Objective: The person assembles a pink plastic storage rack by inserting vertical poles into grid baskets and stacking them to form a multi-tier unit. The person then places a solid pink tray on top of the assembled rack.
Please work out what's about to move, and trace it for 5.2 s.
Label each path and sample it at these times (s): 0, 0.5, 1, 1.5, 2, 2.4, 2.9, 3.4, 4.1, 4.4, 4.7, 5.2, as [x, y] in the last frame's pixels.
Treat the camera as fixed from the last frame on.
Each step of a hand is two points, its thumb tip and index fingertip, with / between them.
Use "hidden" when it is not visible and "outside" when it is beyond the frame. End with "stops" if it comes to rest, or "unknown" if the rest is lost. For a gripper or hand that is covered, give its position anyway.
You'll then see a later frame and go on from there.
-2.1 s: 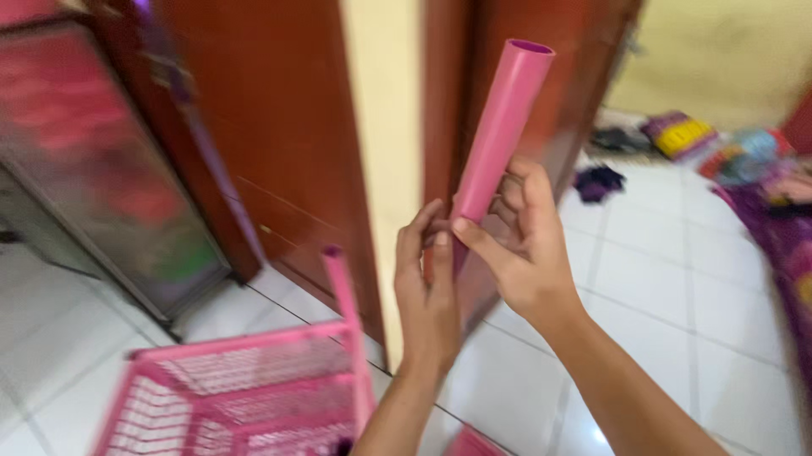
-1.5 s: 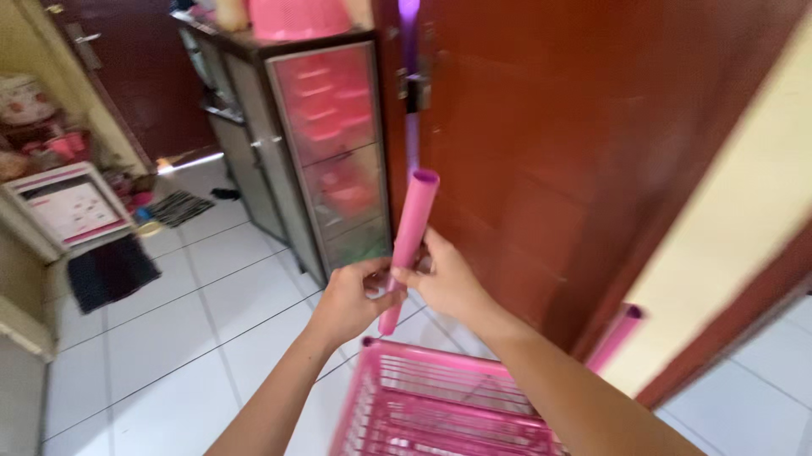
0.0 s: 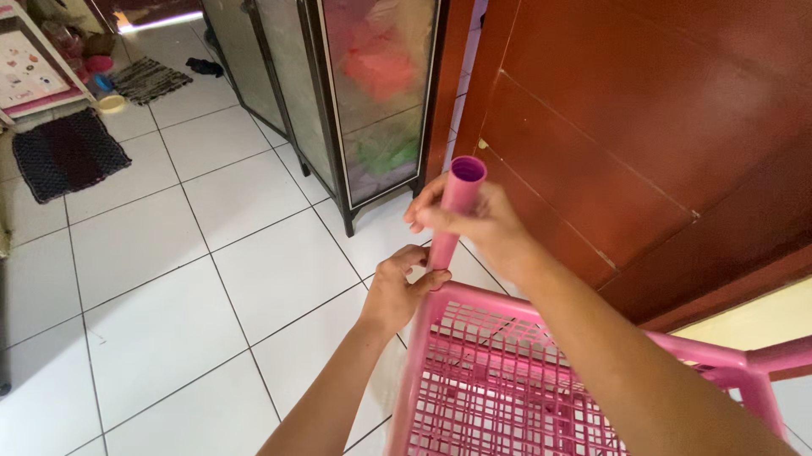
pink plastic pole: [452, 218] [450, 212] [445, 218] [445, 223] [452, 230] [447, 232] [440, 232] [452, 341] stops
left hand: [448, 276]/[438, 265] [438, 312]/[434, 271] [437, 313]/[429, 268] [434, 314]/[428, 272] [433, 313]/[429, 273] [432, 310]/[426, 273] [442, 298]/[430, 272] [380, 299]/[380, 282] [649, 411]/[617, 335] outside outside outside
right hand: [425, 217]/[422, 210] [416, 211]/[446, 225] [418, 200]/[434, 223] [419, 196]/[430, 222] [409, 243]/[430, 255] [410, 230]/[424, 250] [417, 217]/[423, 241] [432, 262]/[467, 234] outside outside outside outside

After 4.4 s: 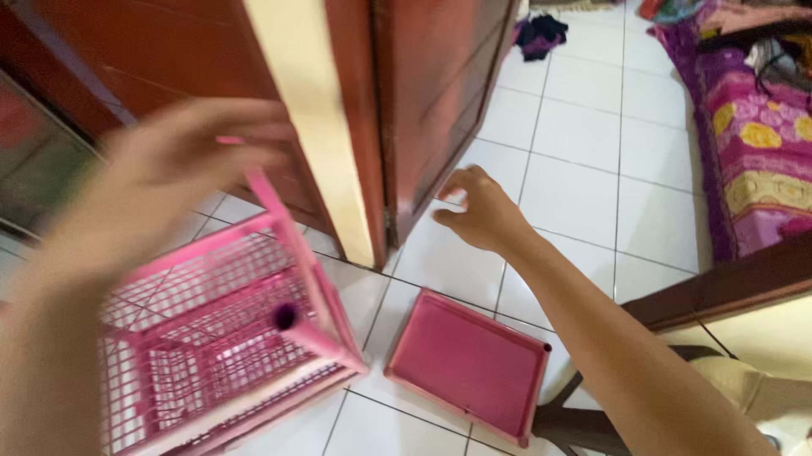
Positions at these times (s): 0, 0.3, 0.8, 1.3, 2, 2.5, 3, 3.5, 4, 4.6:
solid pink tray: [469, 365] [469, 365] [469, 365] [473, 353] [472, 353] [471, 347] [491, 286] [545, 236] [530, 178] outside
left hand: [241, 169]/[254, 128] [483, 214]/[475, 190] [417, 316]/[406, 295] [416, 355]/[395, 333] [413, 354]/[393, 334] [395, 343]/[385, 341] [391, 284]/[374, 285] [407, 211]/[374, 224] [273, 143]/[264, 177] outside
right hand: [437, 218]/[445, 201] [518, 260]/[528, 242] [559, 376]/[560, 357] [530, 389]/[549, 381] [538, 388]/[548, 377] [532, 371]/[549, 370] [579, 301]/[599, 301] [670, 253]/[703, 254] [688, 169]/[683, 177] [316, 186]/[322, 142]

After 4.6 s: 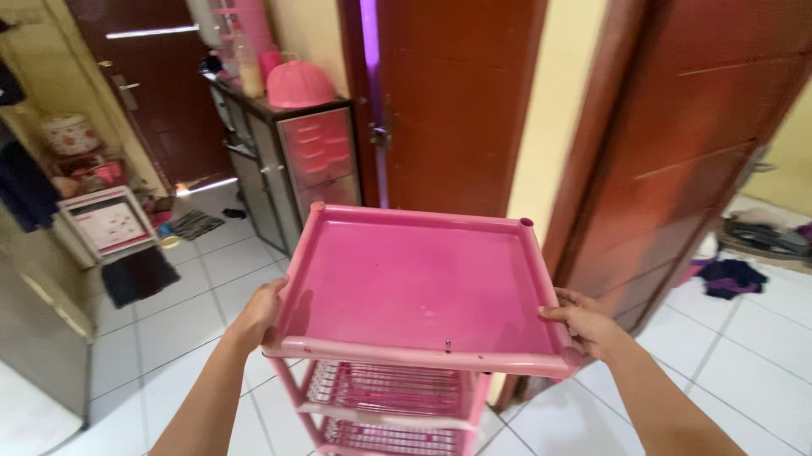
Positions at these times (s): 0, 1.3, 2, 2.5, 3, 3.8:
solid pink tray: [419, 286] [415, 305] [410, 304] [408, 294] [408, 302] [407, 304]
left hand: [283, 278]/[284, 287] [303, 315]/[309, 322] [297, 314]/[298, 336] [293, 321]/[306, 331] [296, 321]/[308, 331] [292, 329]/[302, 334]
right hand: [541, 311]/[545, 292] [514, 343]/[531, 332] [518, 349]/[515, 354] [519, 346]/[515, 346] [520, 350]/[517, 349] [509, 338]/[514, 353]

